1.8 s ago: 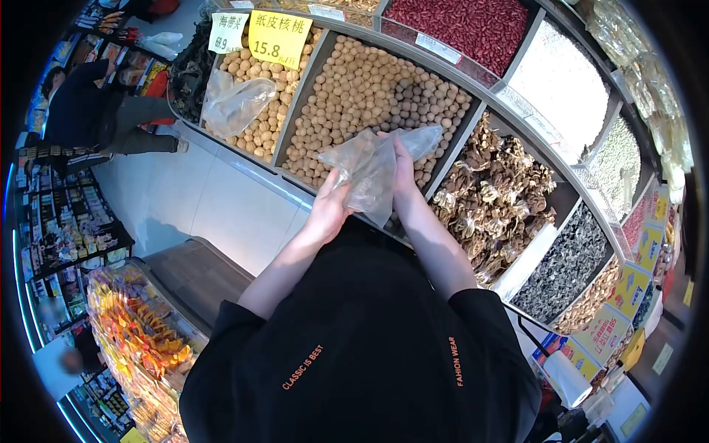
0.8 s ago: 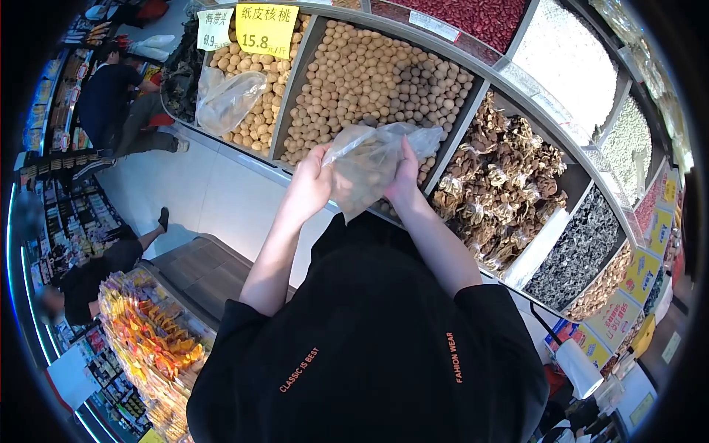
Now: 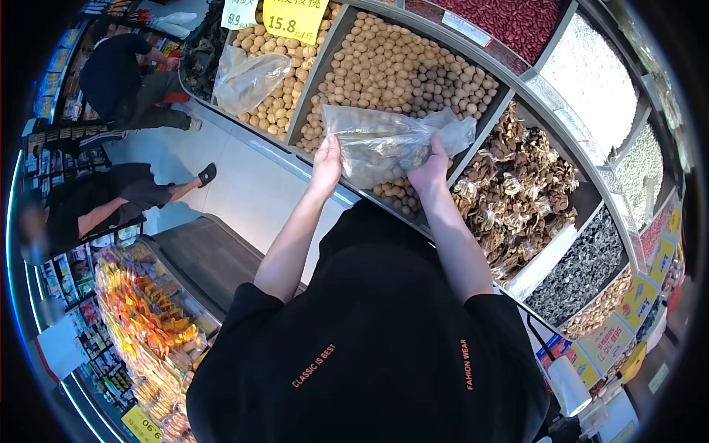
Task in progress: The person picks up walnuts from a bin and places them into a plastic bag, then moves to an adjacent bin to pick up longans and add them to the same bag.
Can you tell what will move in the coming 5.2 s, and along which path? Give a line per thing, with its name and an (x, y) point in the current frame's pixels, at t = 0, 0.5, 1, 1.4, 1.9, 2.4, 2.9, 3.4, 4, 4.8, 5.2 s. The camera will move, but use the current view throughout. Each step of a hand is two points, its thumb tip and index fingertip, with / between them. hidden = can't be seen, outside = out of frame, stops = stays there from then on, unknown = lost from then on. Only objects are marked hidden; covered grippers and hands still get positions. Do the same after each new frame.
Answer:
clear plastic bag: (384, 143) (385, 146) (367, 135) (341, 127) (329, 121) (378, 145) (377, 147) (317, 113) (303, 103) (363, 127) (391, 155)
left hand: (334, 135)/(345, 128) (341, 114)/(362, 112) (322, 113)/(344, 108) (296, 117)/(312, 105) (279, 110)/(301, 101) (324, 126)/(347, 118) (325, 134)/(349, 130) (256, 105)/(280, 99) (250, 89)/(273, 91) (335, 121)/(365, 123) (350, 110)/(381, 120)
right hand: (437, 133)/(417, 124) (426, 135)/(403, 126) (411, 120)/(385, 112) (384, 97)/(358, 96) (369, 86)/(345, 87) (430, 127)/(411, 115) (427, 131)/(404, 118) (376, 99)/(355, 85) (358, 93)/(342, 81) (427, 127)/(403, 111) (457, 154)/(433, 135)

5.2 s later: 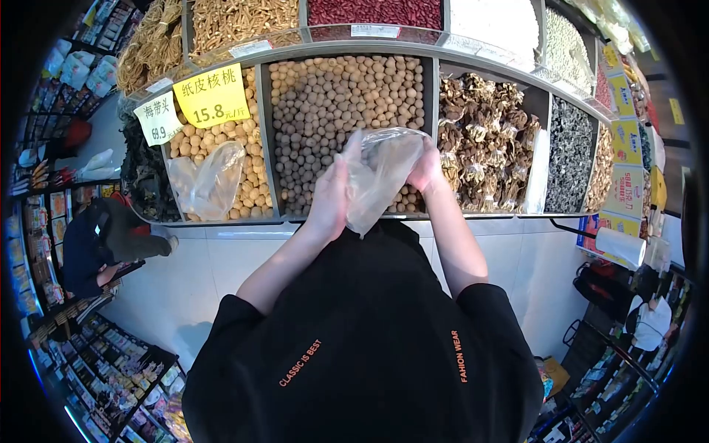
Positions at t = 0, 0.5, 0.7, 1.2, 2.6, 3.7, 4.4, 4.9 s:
clear plastic bag: (380, 173) (354, 175) (352, 176) (350, 181) (367, 188) (386, 181) (329, 162) (330, 164)
left hand: (337, 156)/(362, 150) (292, 170)/(326, 162) (293, 185)/(331, 173) (327, 217)/(338, 206) (367, 226)/(378, 234) (431, 235)/(419, 234) (360, 218)/(353, 217) (331, 210)/(326, 216)
right hand: (425, 137)/(395, 134) (418, 140)/(387, 138) (414, 142)/(384, 138) (410, 141)/(389, 140) (403, 142)/(394, 138) (365, 187)/(391, 150) (306, 154)/(332, 121) (337, 141)/(360, 123)

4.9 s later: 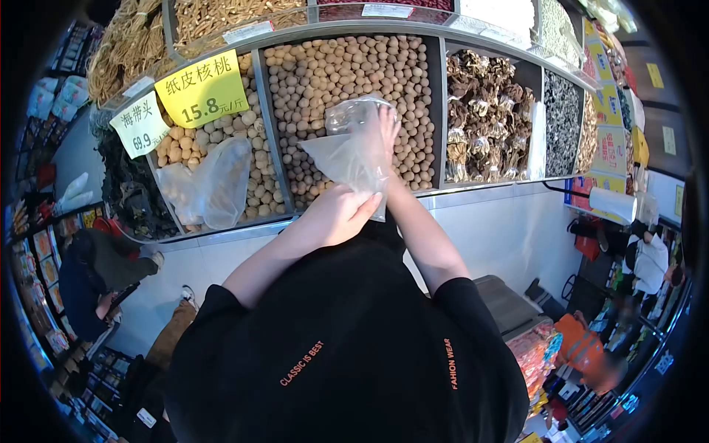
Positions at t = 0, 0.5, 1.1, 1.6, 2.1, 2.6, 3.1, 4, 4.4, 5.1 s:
clear plastic bag: (354, 150) (382, 159) (388, 156) (311, 173) (313, 177) (350, 145) (313, 119) (332, 153) (373, 192) (357, 172)
left hand: (379, 199)/(368, 205) (400, 215)/(385, 221) (388, 216)/(374, 222) (305, 214)/(312, 237) (282, 220)/(300, 238) (279, 186)/(285, 222) (220, 170)/(220, 196) (240, 233)/(253, 262) (352, 280)/(356, 279) (304, 249)/(305, 240)
right hand: (351, 126)/(372, 104) (389, 123)/(417, 113) (406, 115)/(419, 103) (328, 129)/(344, 98) (332, 122)/(354, 93) (385, 120)/(405, 97) (384, 114)/(384, 96) (406, 131)/(408, 120) (412, 128)/(401, 115) (472, 132)/(466, 118)

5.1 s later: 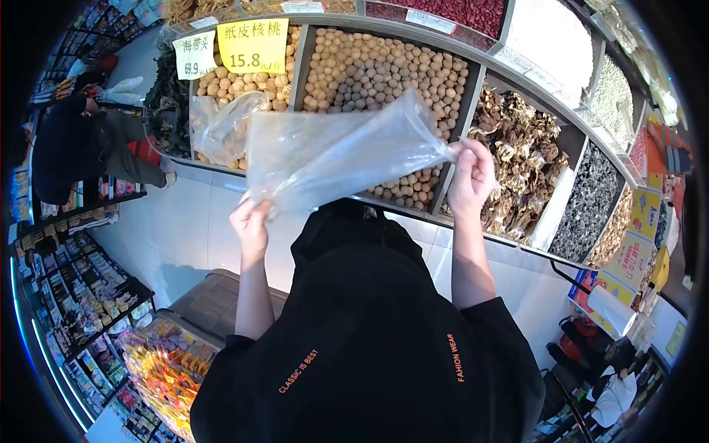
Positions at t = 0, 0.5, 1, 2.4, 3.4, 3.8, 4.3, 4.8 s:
clear plastic bag: (338, 154) (377, 146) (417, 143) (424, 138) stops
clear plastic bag with walnuts: (224, 127) (224, 127) (224, 127) (205, 127) (179, 129) (182, 137) (188, 167) (225, 160)
left hand: (265, 203)/(271, 196) (322, 194)/(318, 207) (378, 209)/(378, 213) (205, 146)/(212, 148) (176, 137)/(183, 150) (180, 159)/(189, 160) (206, 193)/(204, 208) (228, 184)/(224, 206)
right hand: (463, 152)/(462, 138) (451, 137)/(452, 141) (501, 111)/(502, 114) (272, 173)/(263, 167) (171, 124)/(179, 110) (177, 118)/(179, 125) (178, 163)/(171, 156) (203, 160)/(199, 147)

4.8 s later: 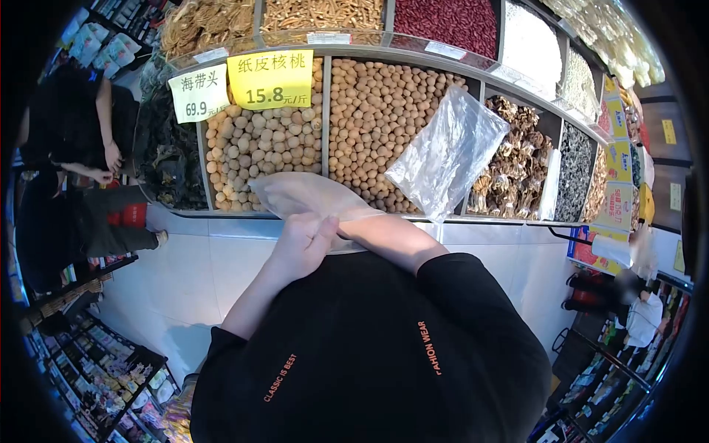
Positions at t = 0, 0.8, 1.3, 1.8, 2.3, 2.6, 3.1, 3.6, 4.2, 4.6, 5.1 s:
clear plastic bag with walnuts: (310, 198) (267, 185) (223, 186) (238, 183) (239, 183) (239, 181) (214, 200) (199, 215) (169, 209) (157, 204) (165, 191)
handful of walnuts: hidden hidden (245, 206) (250, 187) (249, 203) (257, 208) (293, 155) (298, 129) hidden hidden hidden
left hand: (335, 221)/(325, 245) (276, 200)/(272, 223) (199, 183)/(202, 207) (228, 207)/(228, 215) (226, 180)/(223, 198) (220, 164)/(228, 187) (173, 175)/(181, 202) (160, 190)/(171, 222) (124, 194)/(146, 222) (110, 190)/(130, 216) (119, 175)/(134, 201)
right hand: (278, 203)/(264, 189) (244, 189)/(243, 185) (224, 190)/(219, 176) (233, 181)/(234, 172) (242, 168)/(241, 167) (251, 191)/(253, 182) (287, 141)/(289, 136) (287, 141)/(295, 124) (280, 135)/(295, 125) (280, 137)/(296, 123) (279, 144)/(287, 128)

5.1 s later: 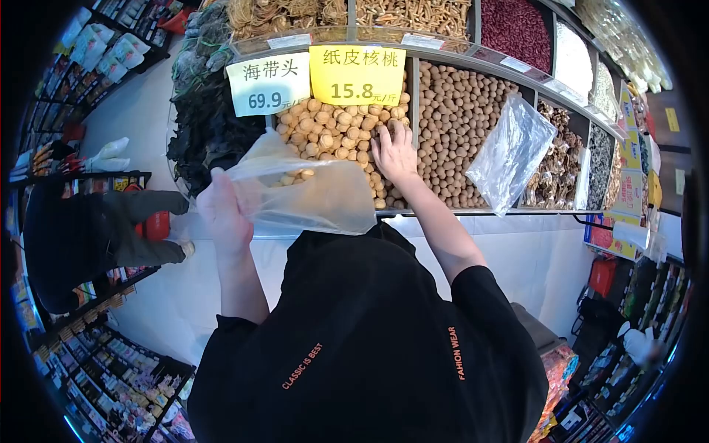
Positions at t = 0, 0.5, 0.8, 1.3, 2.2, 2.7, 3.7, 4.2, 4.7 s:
clear plastic bag with walnuts: (299, 194) (330, 183) (346, 183) (338, 179) (338, 173) (315, 184) (299, 183) (306, 185) (307, 183)
left hand: (210, 172)/(236, 207) (271, 169)/(286, 201) (344, 185)/(337, 204) (438, 219)/(407, 235) (446, 215)/(414, 226) (421, 215)/(389, 229) (358, 228)/(331, 235) (359, 227)/(334, 236) (342, 204)/(325, 223)
right hand: (374, 142)/(383, 127) (429, 146)/(426, 130) (333, 189)/(326, 181) (309, 163)/(304, 175) (346, 135)/(311, 151) (316, 156)/(298, 160) (286, 181)/(278, 176) (288, 193)/(283, 173) (306, 192)/(295, 173)

